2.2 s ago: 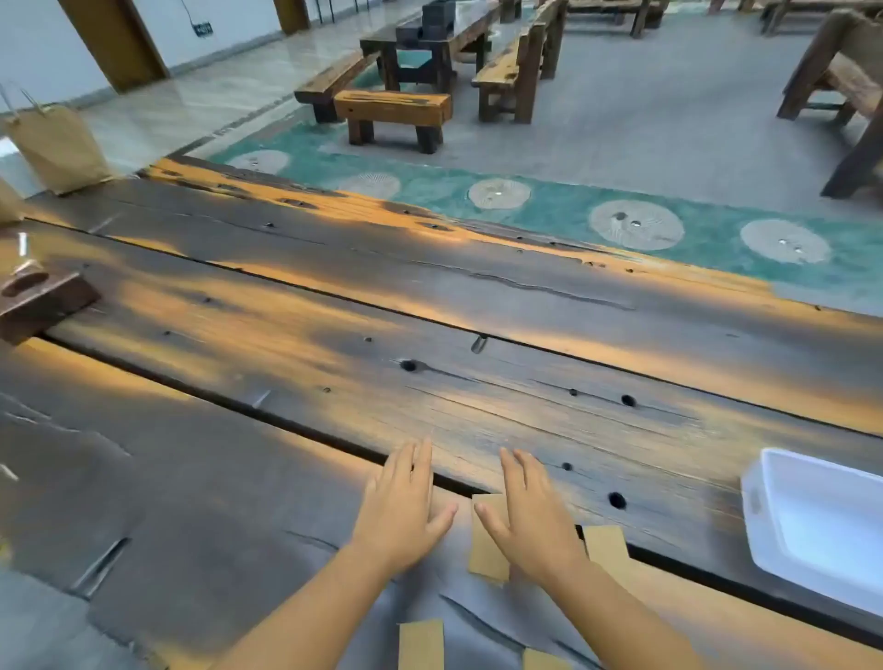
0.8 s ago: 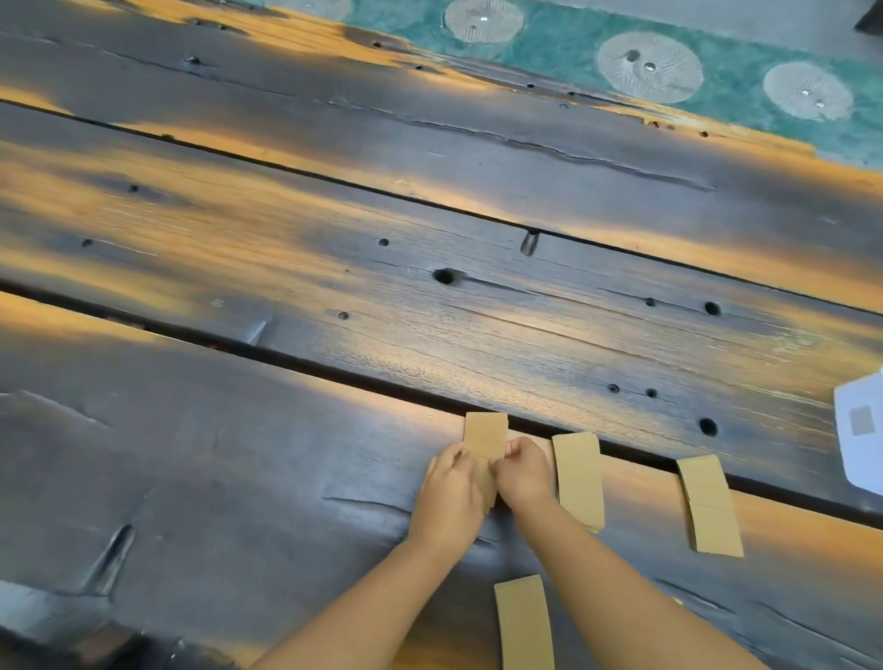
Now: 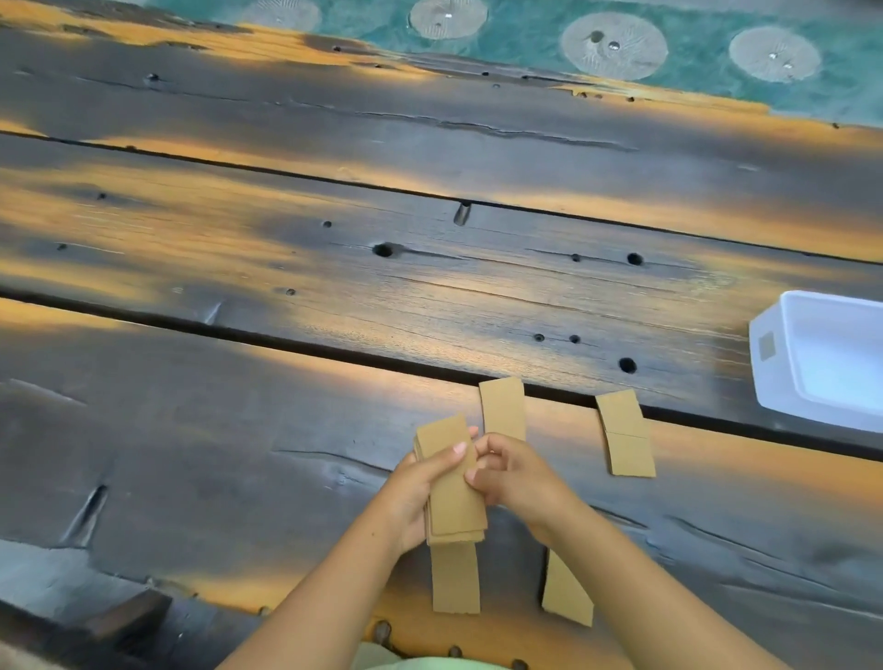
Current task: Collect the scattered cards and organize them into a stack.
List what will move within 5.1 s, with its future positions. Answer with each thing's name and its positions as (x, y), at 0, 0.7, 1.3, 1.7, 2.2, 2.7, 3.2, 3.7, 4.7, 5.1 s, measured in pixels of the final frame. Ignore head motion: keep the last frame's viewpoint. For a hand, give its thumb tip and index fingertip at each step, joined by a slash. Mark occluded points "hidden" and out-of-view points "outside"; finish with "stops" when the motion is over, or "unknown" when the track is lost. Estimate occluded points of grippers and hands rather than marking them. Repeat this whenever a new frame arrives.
brown cardboard card stack: (450, 479) (458, 439) (468, 429) (469, 434) (492, 459) (537, 463) (574, 449) (584, 442) (501, 532) (449, 585)
brown cardboard card: (504, 412) (504, 412) (515, 417) (528, 429) (519, 445) (550, 453) hidden hidden hidden hidden
brown cardboard card: (626, 434) (626, 434) (626, 434) (626, 434) (626, 434) (626, 434) (626, 432) (623, 436) (557, 507) (465, 567)
left hand: (470, 449)/(479, 439) (475, 417)/(473, 411) (490, 410)/(484, 404) (497, 408)/(486, 403) (549, 423)/(532, 416) (565, 447)/(566, 427) (597, 444)/(586, 427) (610, 435)/(596, 426) (534, 485)/(533, 494) (493, 579)/(492, 555)
right hand: (469, 471)/(463, 464) (536, 432)/(538, 417) (534, 425)/(522, 422) (547, 433)/(535, 424) (539, 446)/(516, 430) (561, 454)/(543, 434) (650, 436)/(653, 423) (651, 436)/(650, 429) (579, 514)/(584, 507) (482, 576)/(486, 572)

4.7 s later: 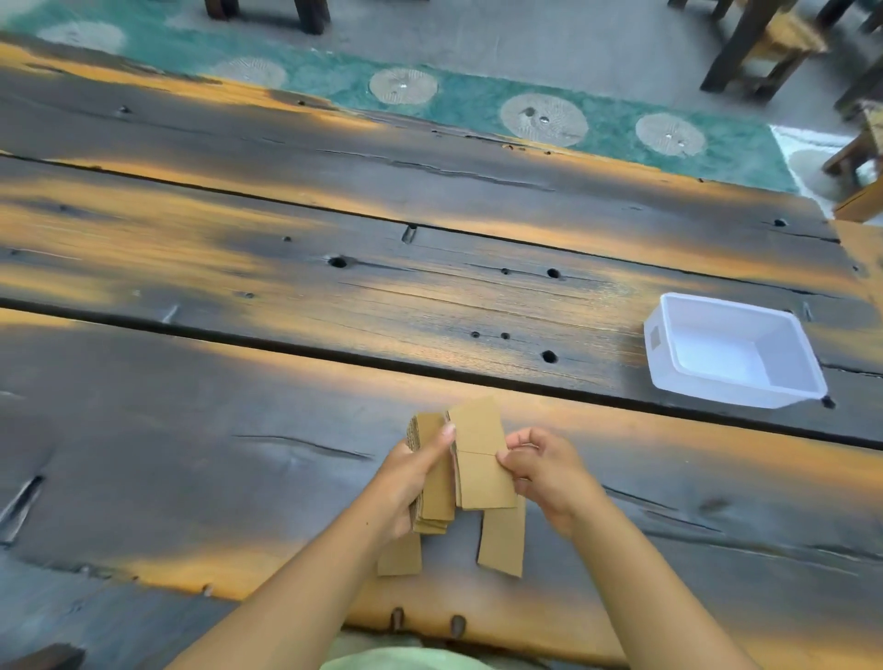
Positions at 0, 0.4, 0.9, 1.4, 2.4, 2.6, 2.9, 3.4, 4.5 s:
brown cardboard card stack: (432, 472) (385, 514) (348, 549) (342, 549) (355, 574) (376, 577) (400, 576) (454, 572) (454, 539)
brown cardboard card: (481, 455) (401, 503) hidden hidden hidden hidden hidden hidden hidden
brown cardboard card: (400, 554) (400, 554) (400, 554) (391, 526) (399, 565) (399, 572) (419, 572) hidden hidden
left hand: (458, 426)/(461, 444) (420, 491)/(423, 488) (369, 555)/(376, 540) (361, 542)/(361, 528) (393, 551)/(394, 534) (401, 563)/(405, 541) (435, 558)/(428, 535) (494, 554)/(478, 545) (481, 518)/(470, 515)
right hand: (498, 455)/(501, 448) (415, 508)/(418, 503) (408, 539)/(419, 538) (407, 535)/(422, 521) (415, 574)/(412, 565) (414, 581)/(404, 572) (426, 575)/(408, 570) (466, 563)/(480, 546) (516, 528)/(518, 530)

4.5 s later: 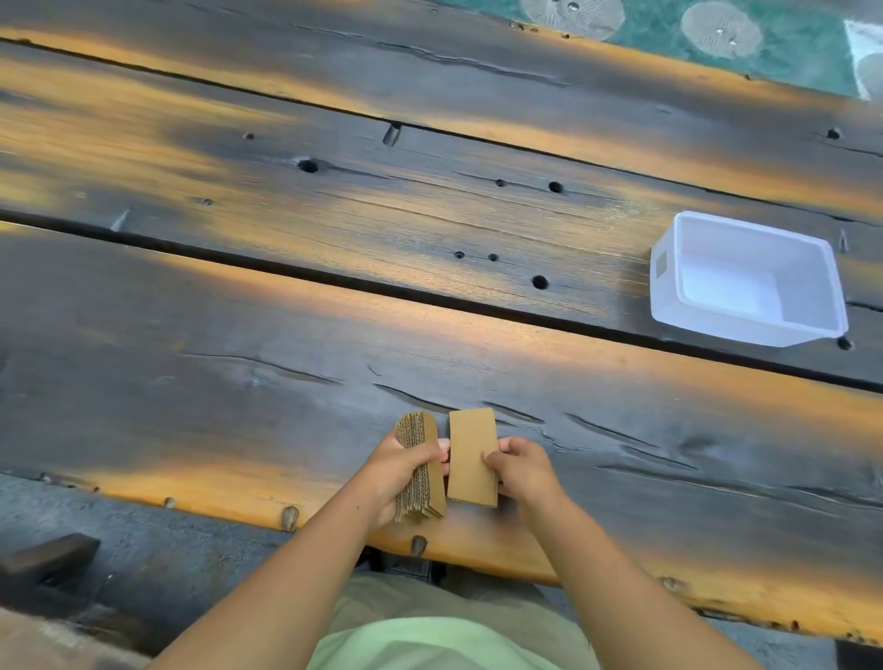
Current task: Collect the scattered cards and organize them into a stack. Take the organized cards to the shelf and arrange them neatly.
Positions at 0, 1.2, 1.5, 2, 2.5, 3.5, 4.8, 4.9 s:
brown cardboard card stack: (419, 466) (386, 506) (478, 548) outside outside hidden hidden hidden
brown cardboard card: (473, 456) (414, 501) (505, 545) hidden hidden hidden hidden hidden
left hand: (448, 447)/(439, 443) (402, 505)/(423, 476) (521, 574)/(515, 523) outside outside unknown
right hand: (486, 457)/(486, 460) (422, 498)/(417, 490) (514, 542)/(504, 528) outside outside unknown

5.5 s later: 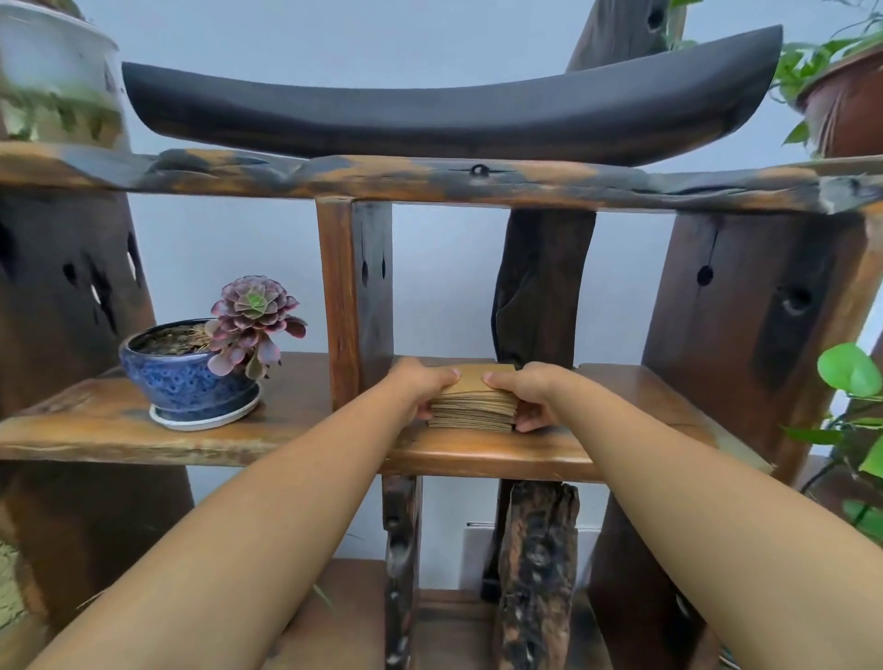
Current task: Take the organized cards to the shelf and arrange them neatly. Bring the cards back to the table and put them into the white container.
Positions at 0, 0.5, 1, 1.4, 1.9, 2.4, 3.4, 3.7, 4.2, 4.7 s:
brown cardboard card stack: (473, 395) (468, 396) (471, 395) (467, 393) (498, 404) (538, 669) hidden hidden hidden hidden
left hand: (461, 370)/(435, 378) (453, 364)/(420, 392) (454, 395)/(429, 400) (450, 399)/(436, 401) (474, 409)/(469, 403) outside/(484, 556) unknown
right hand: (480, 374)/(502, 389) (471, 363)/(501, 387) (482, 387)/(509, 400) (477, 390)/(482, 390) (517, 405)/(511, 401) outside/(572, 625) unknown

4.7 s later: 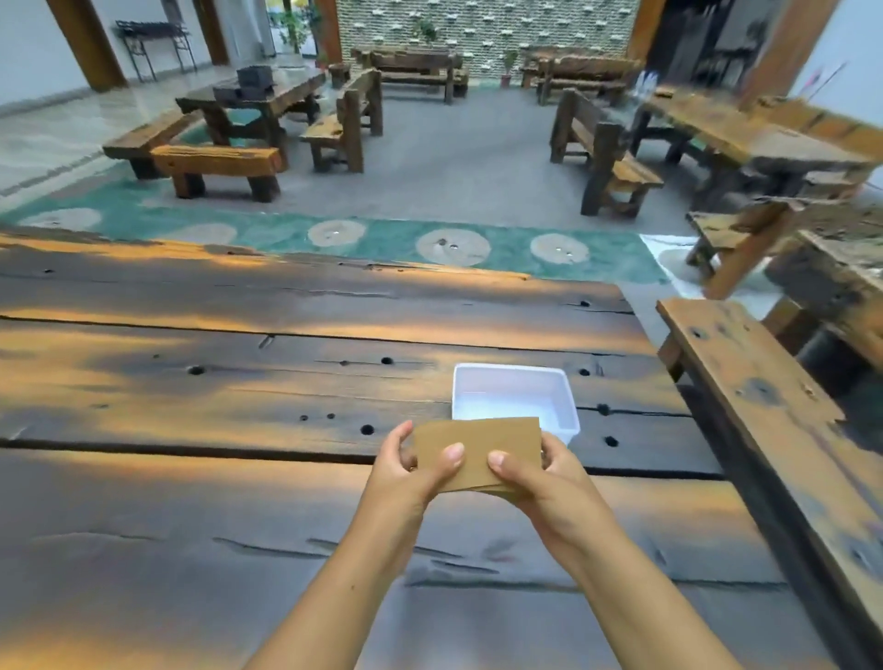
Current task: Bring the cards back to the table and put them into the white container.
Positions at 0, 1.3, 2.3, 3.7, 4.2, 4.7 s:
brown cardboard card stack: (476, 455) (521, 415) (519, 403) (516, 397) (521, 421) (532, 414)
left hand: (467, 456)/(422, 424) (533, 405)/(526, 372) (539, 386)/(525, 360) (502, 395)/(492, 377) (509, 430)/(500, 385) (521, 414)/(505, 377)
right hand: (491, 463)/(500, 439) (523, 361)/(513, 364) (523, 365)/(508, 349) (533, 414)/(525, 392) (548, 429)/(537, 409) (553, 418)/(539, 401)

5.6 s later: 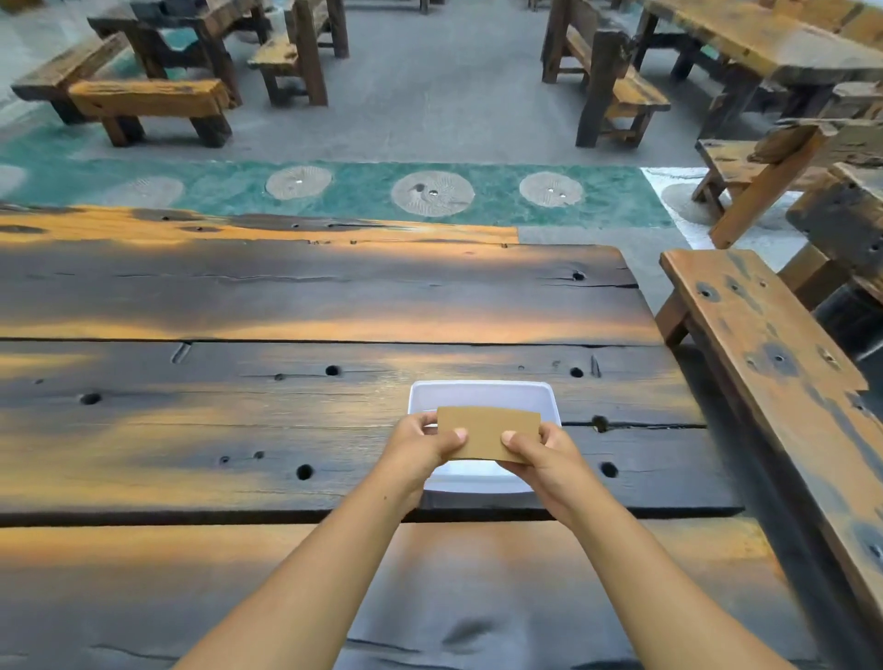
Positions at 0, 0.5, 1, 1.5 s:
brown cardboard card stack: (487, 434) (478, 415) stops
left hand: (461, 437)/(454, 423) (457, 421)/(453, 413) (459, 415)/(460, 410) (464, 406)/(455, 414)
right hand: (503, 439)/(505, 432) (491, 417)/(498, 411) (491, 414)/(500, 412) (489, 403)/(503, 410)

